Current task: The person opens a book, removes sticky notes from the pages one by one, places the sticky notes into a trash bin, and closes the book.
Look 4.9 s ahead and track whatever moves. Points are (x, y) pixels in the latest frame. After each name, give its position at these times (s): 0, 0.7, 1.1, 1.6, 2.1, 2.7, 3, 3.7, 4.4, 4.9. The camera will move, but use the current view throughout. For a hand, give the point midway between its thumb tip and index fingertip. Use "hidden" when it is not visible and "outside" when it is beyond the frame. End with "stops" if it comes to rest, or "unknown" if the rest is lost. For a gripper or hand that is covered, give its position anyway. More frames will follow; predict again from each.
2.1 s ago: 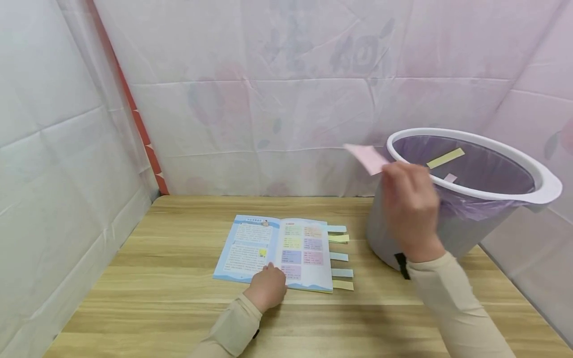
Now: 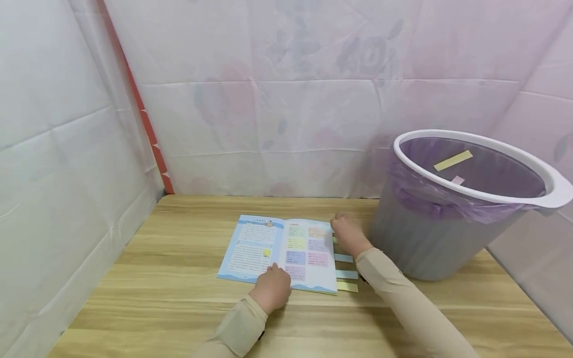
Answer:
light blue sticky strip: hidden hidden hidden (333, 197) (371, 164) (454, 143) (457, 147) hidden hidden hidden
right hand: (347, 230) (345, 232) (348, 226) (351, 204) (391, 168) (481, 147) (487, 154) (483, 161) (358, 213) (344, 250)

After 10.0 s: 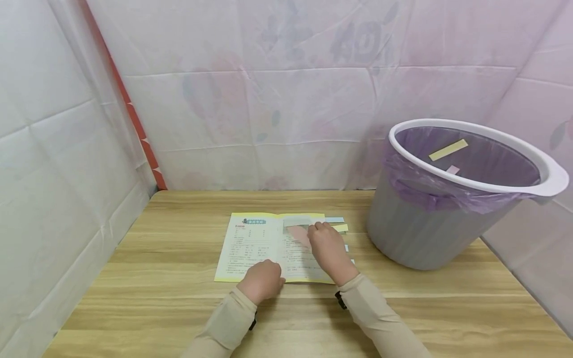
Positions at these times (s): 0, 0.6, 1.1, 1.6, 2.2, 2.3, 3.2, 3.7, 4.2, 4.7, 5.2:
pink square sticky note: (300, 235) (311, 225) (348, 186) (469, 148) hidden hidden hidden hidden hidden hidden hidden
yellow sticky strip: (344, 276) (344, 276) (344, 276) (344, 276) (344, 276) (344, 276) (332, 276) (331, 274) (336, 266) (434, 165) hidden
right hand: (320, 238) (332, 229) (379, 194) (505, 153) (485, 163) (464, 170) (352, 283) (349, 280) (354, 270) (457, 170) (499, 167)

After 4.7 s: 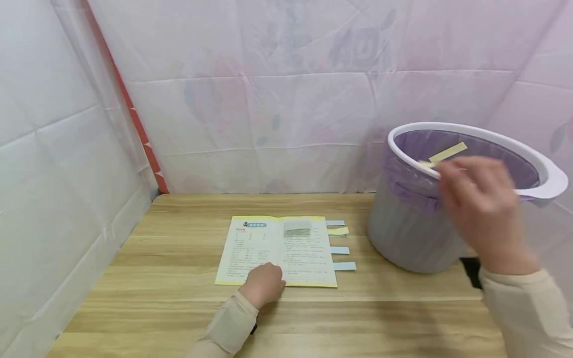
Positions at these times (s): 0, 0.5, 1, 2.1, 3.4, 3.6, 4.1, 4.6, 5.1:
pale green square sticky note: (297, 228) (297, 228) (297, 228) (292, 225) (308, 199) (314, 183) (431, 134) (445, 168) hidden
right hand: (454, 171) (496, 168) (372, 202) (310, 225) (329, 204) (338, 191) (467, 149) (483, 166) (417, 193)

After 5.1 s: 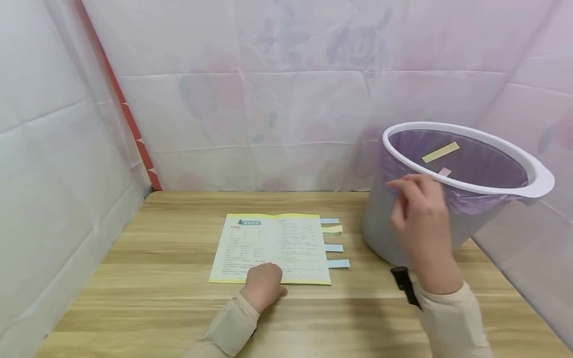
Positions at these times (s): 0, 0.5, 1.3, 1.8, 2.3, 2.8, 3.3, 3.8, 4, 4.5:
pale green square sticky note: hidden hidden hidden (298, 253) (298, 253) (298, 253) (292, 247) (294, 242) (296, 239) (302, 232)
left hand: (288, 294) (288, 286) (285, 280) (323, 289) (287, 273) (281, 284) stops
right hand: (412, 191) (350, 219) (329, 238) (310, 220) (320, 260) (320, 267) (309, 258) (314, 246) (316, 243) (323, 233)

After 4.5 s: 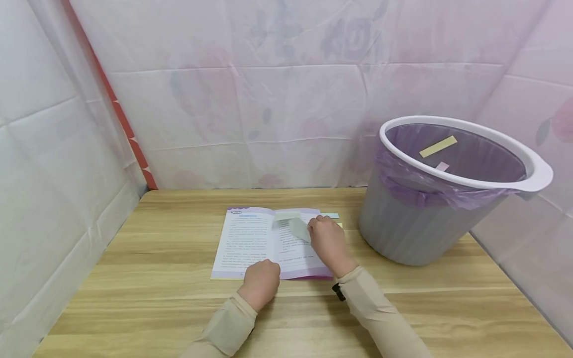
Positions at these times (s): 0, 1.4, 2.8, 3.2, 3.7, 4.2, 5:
pale green square sticky note: (300, 230) (452, 140) hidden hidden hidden hidden hidden
pale green square sticky note: (286, 218) (286, 218) (282, 219) (284, 215) (288, 211) (293, 203) (320, 170)
right hand: (321, 230) (496, 152) (298, 222) (303, 221) (308, 214) (314, 207) (351, 178)

